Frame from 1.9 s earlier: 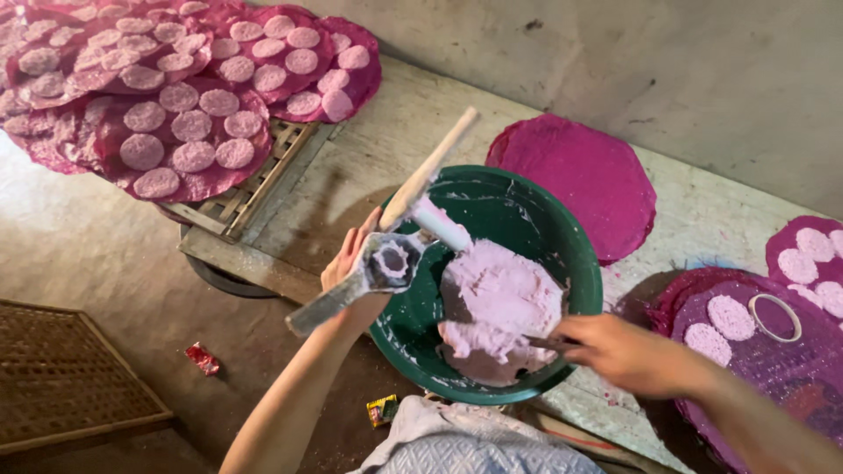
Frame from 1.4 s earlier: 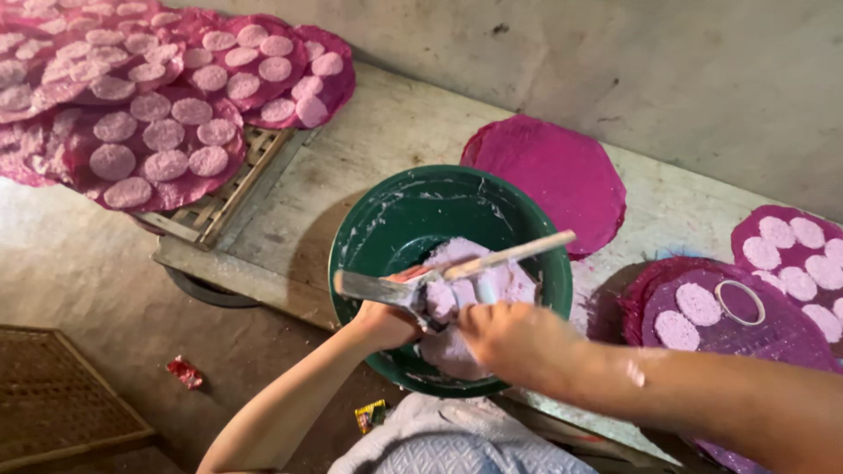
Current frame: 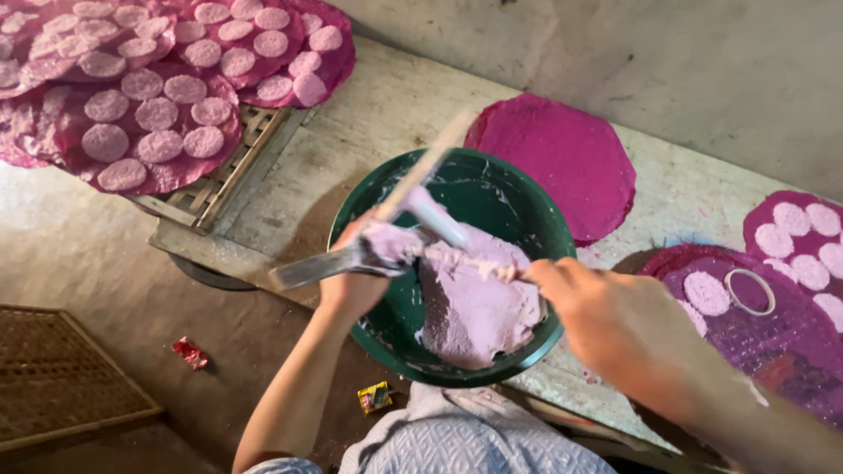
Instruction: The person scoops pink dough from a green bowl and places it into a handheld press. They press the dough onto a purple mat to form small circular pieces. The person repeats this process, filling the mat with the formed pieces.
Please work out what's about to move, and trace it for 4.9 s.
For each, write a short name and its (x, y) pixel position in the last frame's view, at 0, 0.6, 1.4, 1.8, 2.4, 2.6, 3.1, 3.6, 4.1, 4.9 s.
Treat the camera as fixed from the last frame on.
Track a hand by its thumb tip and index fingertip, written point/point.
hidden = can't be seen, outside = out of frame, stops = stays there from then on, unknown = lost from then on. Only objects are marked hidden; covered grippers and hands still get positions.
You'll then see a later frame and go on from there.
wooden press base with brass cylinder: (379, 250) (413, 239) (529, 333) outside (811, 455) (838, 455) (765, 401) (839, 398) outside outside
wooden press plunger: (406, 195) (412, 155) (683, 309) outside outside outside (828, 446) outside outside outside
wooden-handled dough knife: (481, 266) (466, 257) (439, 329) stops
white ring mold: (750, 291) (750, 291) (750, 291) (750, 291) (750, 291) (750, 291) (750, 291) (750, 291) (750, 291) (684, 345)
round purple mesh mat: (751, 329) (751, 329) (751, 329) (751, 329) (751, 329) (751, 329) (751, 329) (754, 359) (770, 361) (747, 339)
left hand: (413, 254)/(400, 221) (418, 241)/(408, 204) (546, 380)/(562, 344) outside/(800, 438) outside/(840, 471) outside (803, 447)/(825, 433) (659, 259)/(661, 258) (634, 326)/(618, 294) (677, 370)/(686, 302)
right hand: (544, 306)/(519, 269) (492, 292)/(482, 259) (730, 308)/(673, 252) outside outside outside outside/(830, 429) outside/(803, 450) outside/(829, 414) outside/(820, 416)

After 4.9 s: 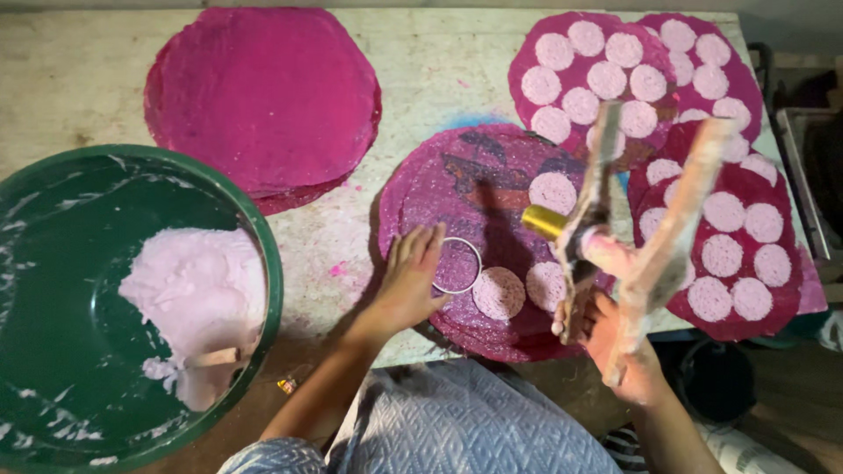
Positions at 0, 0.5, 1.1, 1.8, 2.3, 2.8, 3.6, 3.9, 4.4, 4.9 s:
wooden press base with brass cylinder: (576, 237) (477, 292) (447, 251) (453, 239) (468, 245) (436, 237) (628, 244) (671, 259) (602, 270) (528, 242)
wooden press plunger: (652, 270) (534, 267) (485, 228) (485, 216) (494, 220) (476, 227) (681, 270) (727, 290) (646, 286) (556, 216)
white ring mold: (453, 265) (447, 256) (447, 256) (447, 256) (447, 256) (447, 256) (476, 269) (527, 235) (543, 250) (543, 250)
left hand: (453, 294)/(439, 220) (388, 224)/(416, 188) (347, 176)/(371, 171) (363, 153)/(384, 156) (369, 165)/(393, 163) (358, 151)/(387, 146) (470, 298)/(460, 229) (507, 267)/(508, 196) (534, 222)/(537, 178) (429, 142)/(460, 154)
right hand: (632, 345)/(569, 294) (590, 288)/(541, 324) (534, 246)/(547, 294) (525, 243)/(539, 276) (530, 241)/(547, 285) (515, 252)/(503, 259) (690, 331)/(622, 289) (726, 353)/(657, 303) (669, 328)/(618, 336) (594, 232)/(610, 287)

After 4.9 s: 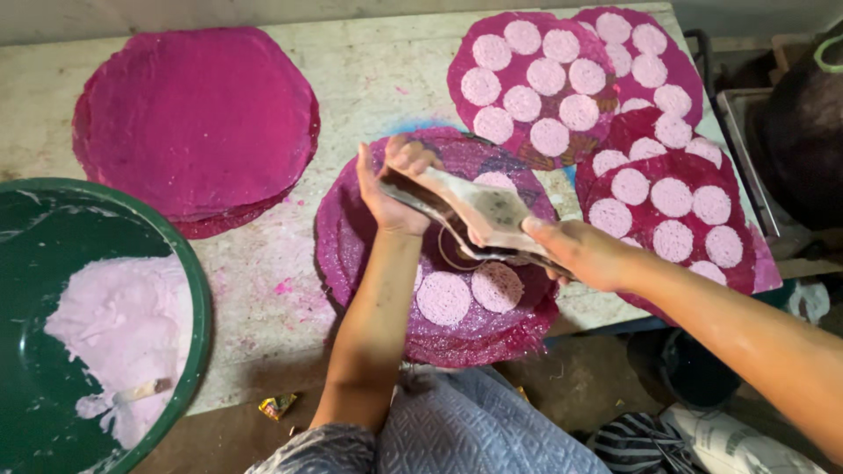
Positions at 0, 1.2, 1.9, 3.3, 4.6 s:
wooden press base with brass cylinder: (468, 240) (478, 238) (454, 230) (383, 409) outside
wooden press plunger: (493, 211) (499, 219) (481, 214) (449, 425) outside
left hand: (359, 147)/(391, 157) (391, 155)/(407, 160) (384, 153)/(414, 144) (423, 433)/(431, 380) outside
right hand: (531, 224)/(555, 276) (530, 223)/(542, 259) (524, 235)/(514, 247) (492, 445)/(485, 363) (172, 392)/(166, 369)

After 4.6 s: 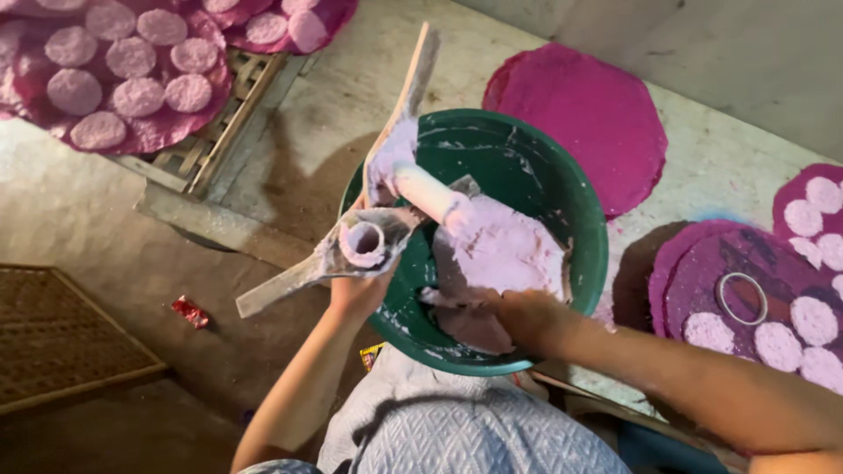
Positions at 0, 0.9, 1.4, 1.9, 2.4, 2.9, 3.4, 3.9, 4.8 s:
wooden press base with brass cylinder: (361, 244) (366, 249) (365, 245) (426, 262) (404, 221) (415, 199) (434, 235) (437, 238) (414, 194)
wooden press plunger: (395, 151) (399, 164) (399, 160) (484, 203) (446, 148) (438, 114) (491, 204) (497, 208) (446, 105)
wooden-handled dough knife: (461, 300) (531, 338) (466, 315) (502, 260) (487, 223) (468, 241) (463, 237) (463, 254) (468, 208)
left hand: (401, 240)/(385, 213) (412, 237)/(395, 209) (411, 234)/(383, 198) (439, 267)/(439, 210) (421, 230)/(412, 179) (428, 207)/(417, 159) (448, 264)/(449, 202) (442, 255)/(458, 207) (424, 206)/(392, 128)
right hand: (498, 312)/(496, 292) (577, 364)/(564, 352) (504, 337)/(487, 307) (549, 292)/(521, 268) (520, 278)/(506, 226) (493, 272)/(486, 238) (499, 270)/(497, 262) (513, 291)/(510, 274) (490, 257)/(486, 233)

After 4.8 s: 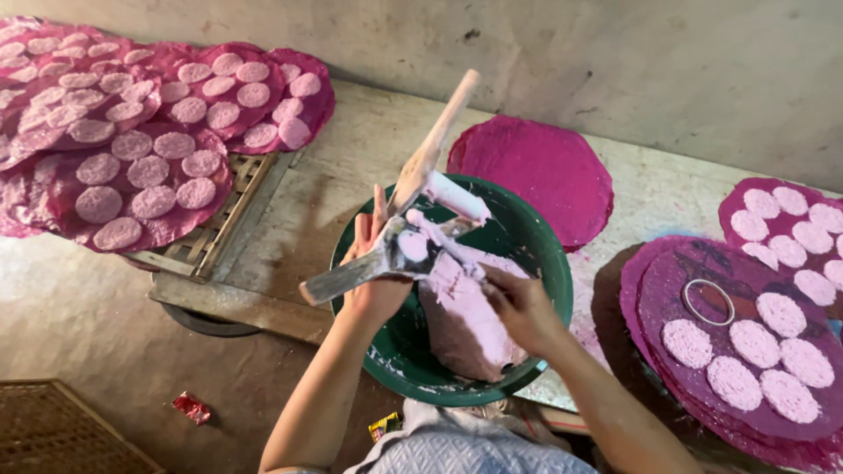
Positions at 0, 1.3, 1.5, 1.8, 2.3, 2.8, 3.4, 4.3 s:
wooden press base with brass cylinder: (406, 248) (345, 257) (428, 278) (582, 324) (702, 377) (827, 304) (763, 306) (716, 296)
wooden press plunger: (421, 171) (365, 185) (477, 206) (783, 304) (811, 386) outside outside (757, 279)
wooden-handled dough knife: (454, 253) (467, 306) (481, 331) stops
white ring mold: (709, 302) (709, 302) (709, 302) (709, 302) (709, 302) (699, 296) (683, 298) (708, 289)
left hand: (415, 256)/(380, 196) (373, 282)/(374, 257) (447, 316)/(459, 298) (610, 361)/(613, 320) (740, 401)/(746, 369) (689, 317)/(691, 299) (676, 332)/(678, 314) (651, 216)/(671, 209)
right hand: (481, 293)/(474, 273) (502, 311)/(498, 274) (546, 295)/(556, 224) (799, 318)/(764, 237) (815, 411)/(821, 344) outside/(824, 354) outside/(794, 350) (815, 307)/(779, 338)

